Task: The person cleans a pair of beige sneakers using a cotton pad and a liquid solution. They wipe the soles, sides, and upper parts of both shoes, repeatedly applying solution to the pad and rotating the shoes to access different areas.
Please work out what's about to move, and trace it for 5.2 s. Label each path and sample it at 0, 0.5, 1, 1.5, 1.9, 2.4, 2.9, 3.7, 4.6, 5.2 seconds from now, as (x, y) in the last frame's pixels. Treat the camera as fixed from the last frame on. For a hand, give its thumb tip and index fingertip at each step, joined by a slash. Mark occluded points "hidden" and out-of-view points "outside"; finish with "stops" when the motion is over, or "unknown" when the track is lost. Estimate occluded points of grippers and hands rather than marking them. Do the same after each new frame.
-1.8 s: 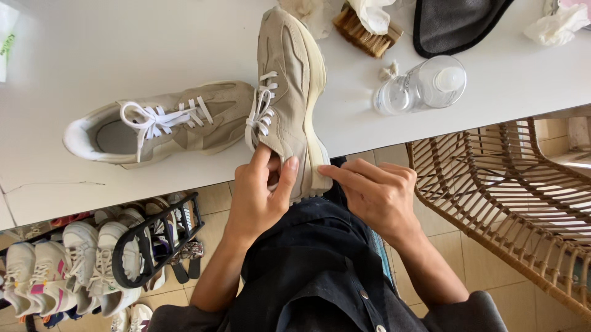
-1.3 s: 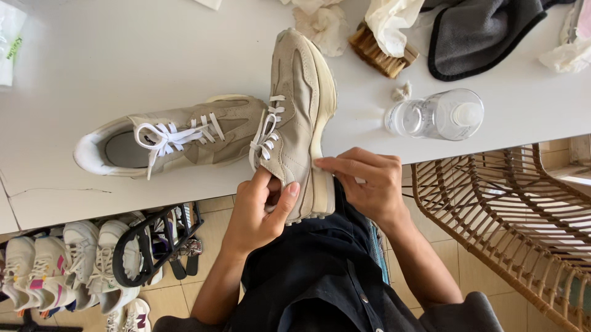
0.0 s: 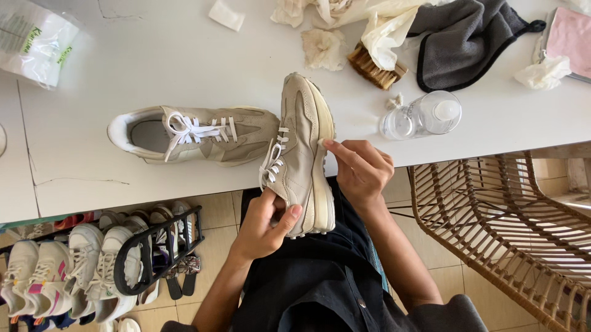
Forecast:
beige sneaker with white laces: (301, 157) (302, 161) (307, 165) (313, 176) (314, 179) (315, 182) (317, 183) (316, 112) stops
beige sneaker with white laces: (194, 135) (194, 135) (194, 135) (194, 135) (194, 135) (194, 135) (194, 135) (194, 131) (243, 168) (241, 161)
small white cotton pad: (321, 143) (328, 145) (332, 142) (340, 147) (340, 141) (340, 141) (357, 145) (332, 163) (256, 172) (256, 197)
left hand: (296, 209)/(292, 185) (332, 150)/(287, 55) (327, 163)/(316, 88) (331, 183)/(326, 112) (333, 187)/(335, 117) (339, 197)/(339, 117) (343, 190)/(340, 108) (280, 180)/(261, 113) (265, 131)/(213, 91) (232, 132)/(190, 103)
right hand: (337, 139)/(324, 143) (334, 141)/(326, 145) (346, 139)/(335, 143) (362, 144)/(345, 145) (361, 139)/(347, 143) (363, 138)/(346, 143) (363, 139)/(357, 145) (341, 165)/(335, 168) (260, 169)/(254, 168) (262, 192)/(256, 190)

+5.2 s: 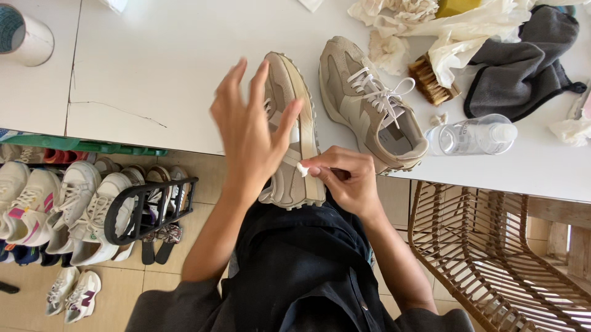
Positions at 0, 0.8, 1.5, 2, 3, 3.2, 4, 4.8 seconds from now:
beige sneaker with white laces: (290, 134) (313, 122) (317, 120) (314, 119) (296, 147) (295, 154) (279, 162) (333, 157)
small white cotton pad: (302, 170) (338, 195) (330, 190) (332, 185) (319, 159) (328, 144) (334, 136) (384, 173)
left hand: (300, 100)/(266, 62) (319, 174)/(308, 166) (314, 173)/(309, 157) (311, 175)/(309, 153) (286, 199)/(281, 195) (284, 209)/(278, 207) (268, 210)/(255, 210) (346, 158)/(305, 158)
right hand: (308, 167)/(304, 163) (359, 190)/(341, 194) (359, 191)/(332, 191) (350, 178)/(333, 182) (332, 154)/(319, 157) (340, 146)/(329, 147) (346, 136)/(338, 134) (386, 173)/(386, 171)

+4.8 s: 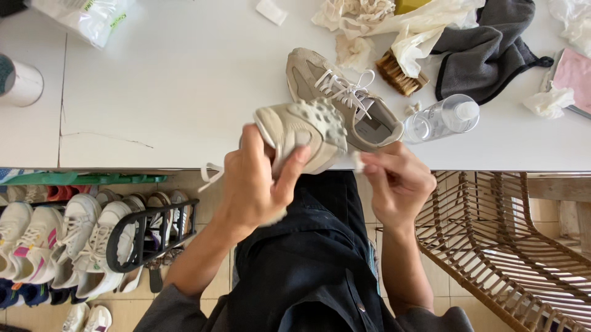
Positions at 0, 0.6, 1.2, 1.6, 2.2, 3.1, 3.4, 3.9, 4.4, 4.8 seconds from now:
beige sneaker with white laces: (342, 98) (342, 98) (342, 98) (342, 98) (342, 98) (342, 98) (342, 98) (342, 98) (326, 147) (305, 161)
beige sneaker with white laces: (295, 148) (283, 174) (279, 169) (284, 167) (283, 166) (249, 127) (241, 115) (213, 85) stops
small white cotton pad: (357, 162) (301, 145) (293, 185) (305, 213) (314, 243) (389, 164) (328, 169) (337, 156) (392, 142) (347, 127)
left hand: (313, 149)/(275, 154) (289, 131)/(265, 123) (285, 124)/(256, 115) (286, 122)/(257, 118) (289, 121)/(257, 116) (336, 157)/(351, 149) (297, 169)/(292, 170) (302, 144)/(328, 125) (357, 130)/(332, 127) (337, 138)/(315, 142)
right hand: (360, 162)/(360, 160) (319, 139)/(304, 143) (301, 181)/(292, 184) (324, 198)/(305, 215) (334, 237)/(313, 252) (391, 165)/(393, 158) (331, 167)/(329, 167) (342, 161)/(342, 154) (398, 146)/(398, 134) (358, 128)/(347, 127)

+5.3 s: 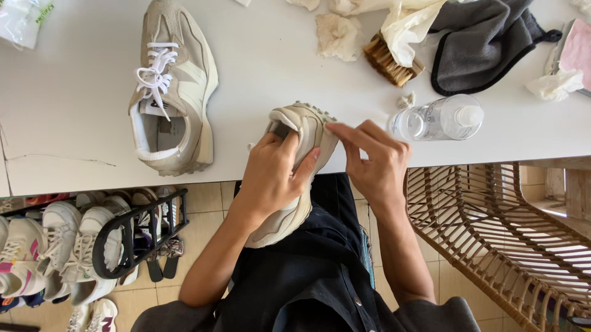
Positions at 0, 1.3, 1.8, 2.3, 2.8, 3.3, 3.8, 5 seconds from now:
small white cotton pad: (327, 127) (322, 139) (309, 165) (303, 180) (304, 181) (303, 175) (300, 172) (322, 205)
left hand: (323, 150)/(302, 151) (314, 143)/(293, 152) (308, 144)/(290, 150) (296, 144)/(285, 145) (299, 142)/(285, 144) (310, 148)/(279, 150) (296, 136)/(277, 136) (310, 135)/(288, 135)
right hand: (341, 129)/(327, 130) (328, 142)/(319, 143) (321, 161)/(312, 165) (315, 174)/(304, 178) (315, 178)/(303, 184) (313, 168)/(305, 173) (313, 163)/(302, 172) (338, 199)/(324, 207)

